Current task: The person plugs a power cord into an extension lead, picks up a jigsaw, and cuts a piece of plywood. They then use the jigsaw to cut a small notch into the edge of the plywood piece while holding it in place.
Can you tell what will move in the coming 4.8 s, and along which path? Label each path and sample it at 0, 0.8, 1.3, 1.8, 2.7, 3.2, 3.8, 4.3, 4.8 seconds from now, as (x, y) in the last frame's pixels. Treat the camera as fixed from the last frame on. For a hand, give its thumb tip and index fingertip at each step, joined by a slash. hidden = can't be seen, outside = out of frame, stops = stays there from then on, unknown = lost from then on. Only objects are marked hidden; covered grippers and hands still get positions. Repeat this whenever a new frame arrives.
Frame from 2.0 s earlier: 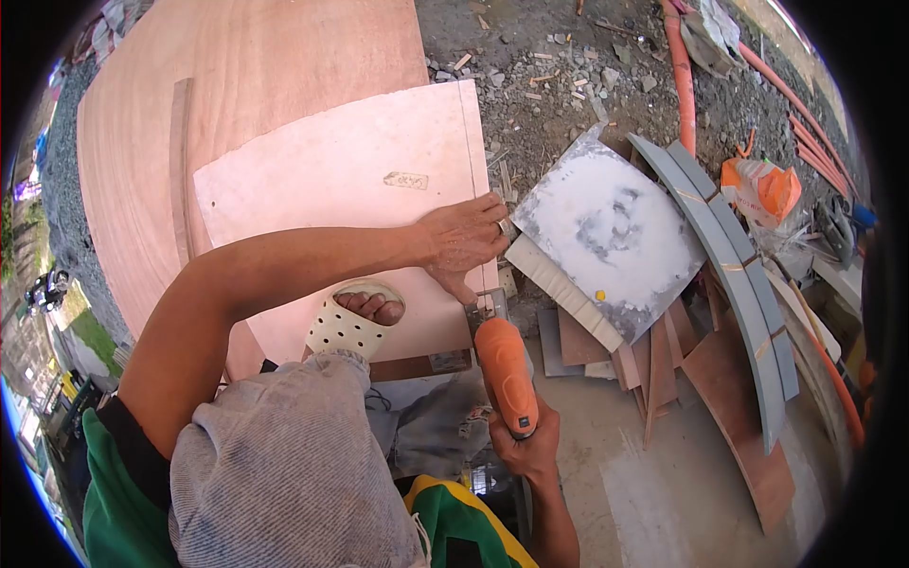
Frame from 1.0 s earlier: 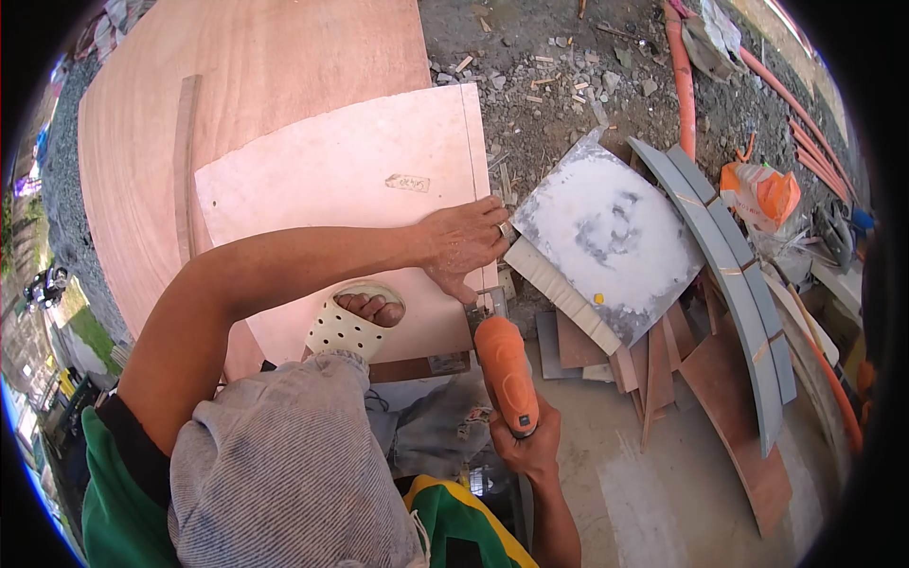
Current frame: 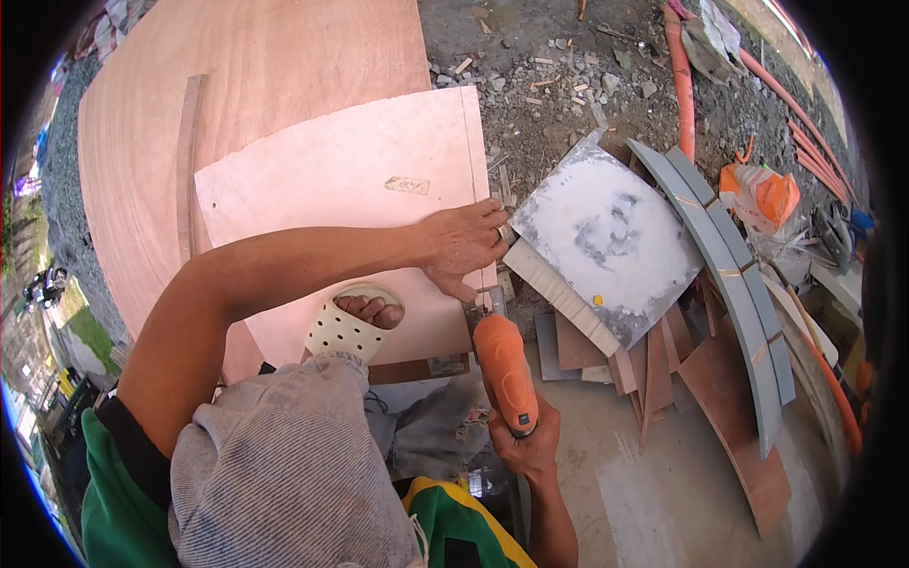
left hand: (468, 293)/(476, 245) (466, 295)/(478, 217) stops

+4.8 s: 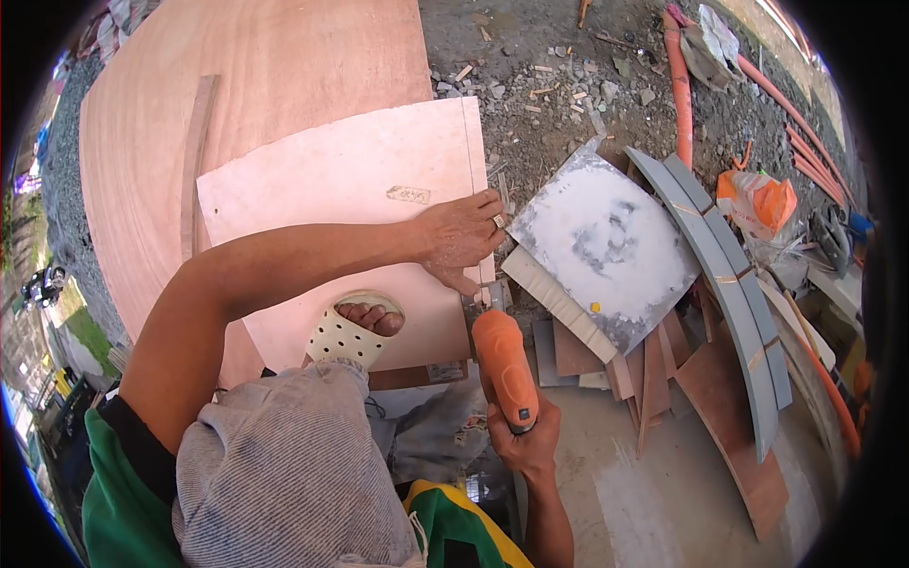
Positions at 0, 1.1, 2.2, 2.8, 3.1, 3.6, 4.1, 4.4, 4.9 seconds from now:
left hand: (467, 289)/(474, 230) (465, 287)/(474, 235) (469, 286)/(487, 216) (468, 283)/(477, 221) stops

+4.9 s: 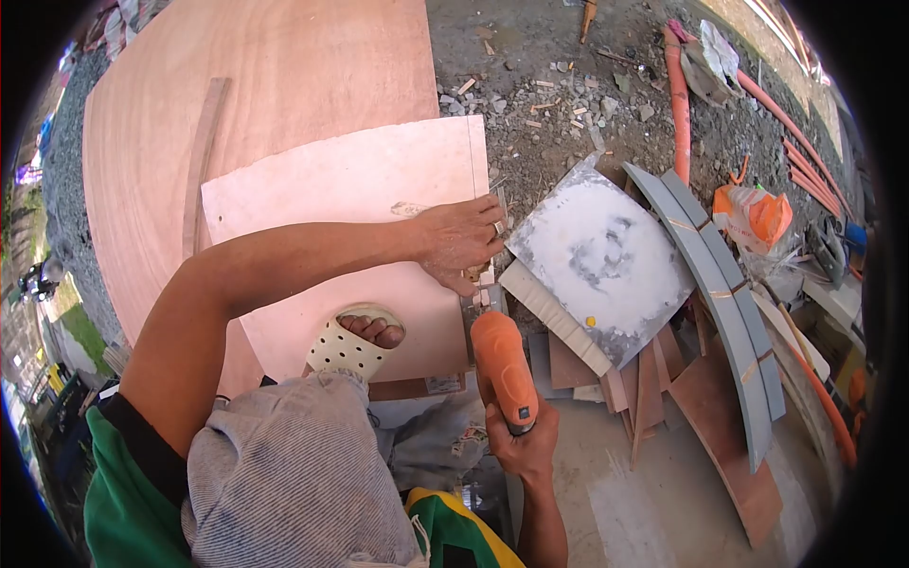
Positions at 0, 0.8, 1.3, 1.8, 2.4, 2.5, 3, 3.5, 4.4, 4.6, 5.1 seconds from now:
left hand: (464, 286)/(477, 242) (465, 284)/(477, 242) (468, 283)/(476, 240) (469, 284)/(475, 244) (462, 282)/(480, 244) (464, 281)/(484, 242) (458, 305)/(474, 211) (469, 295)/(443, 191) (430, 293)/(422, 183) (405, 302)/(394, 227) (240, 354)/(231, 355)
right hand: (491, 408)/(502, 406) (491, 407)/(500, 405) (493, 405)/(500, 403) (493, 404)/(500, 402) (493, 402)/(500, 398) (492, 402)/(498, 397) (487, 402)/(494, 388) (489, 397)/(495, 388) (487, 388)/(491, 371) (486, 387)/(490, 374) (488, 394)/(493, 381)

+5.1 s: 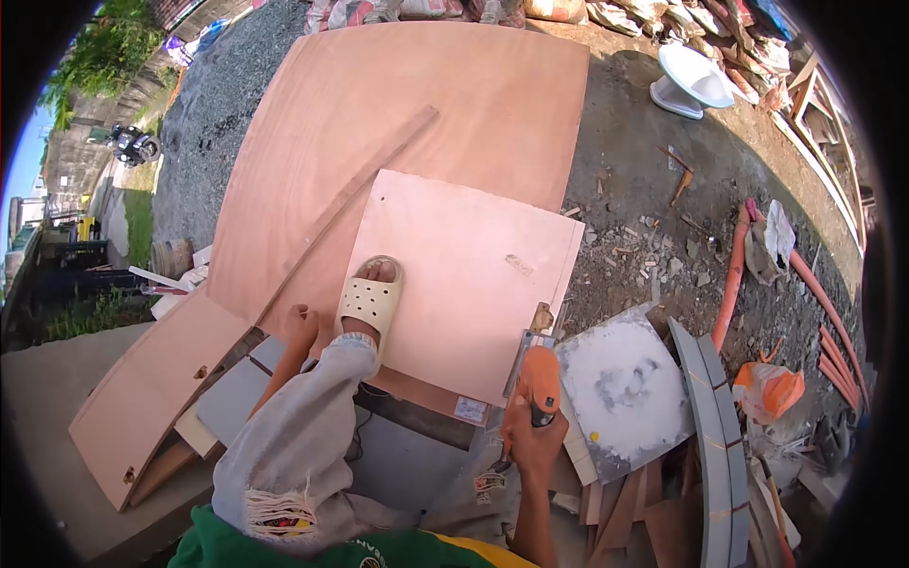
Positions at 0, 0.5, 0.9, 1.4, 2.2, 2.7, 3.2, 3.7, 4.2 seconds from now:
left hand: (314, 309)/(303, 307) (318, 342)/(310, 337) (401, 248)/(409, 224) (446, 262)/(416, 241) (483, 255)/(469, 253) (468, 361)/(459, 357) (564, 241)/(573, 209) (554, 215)/(554, 207) (558, 216)/(555, 215)

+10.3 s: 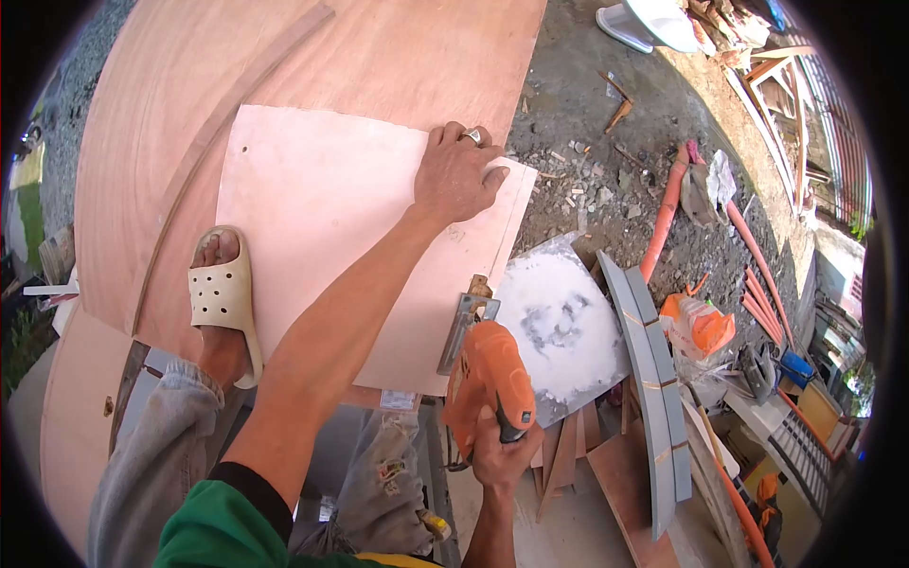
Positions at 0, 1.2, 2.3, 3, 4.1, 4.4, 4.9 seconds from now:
orange jigsaw: (489, 378) (496, 373) (499, 361) (502, 359) (505, 350) stops
left hand: (501, 170)/(497, 155) (455, 292)/(509, 181) (467, 286)/(514, 183) (467, 281)/(513, 185) (474, 273)/(510, 189) (475, 271)/(509, 180) (477, 268)/(496, 163)
right hand: (485, 409)/(492, 403) (483, 409)/(489, 399) (485, 397)/(491, 389) (488, 396)/(490, 388) (492, 392)/(497, 387) (494, 389)/(498, 387) (485, 391)/(500, 383)

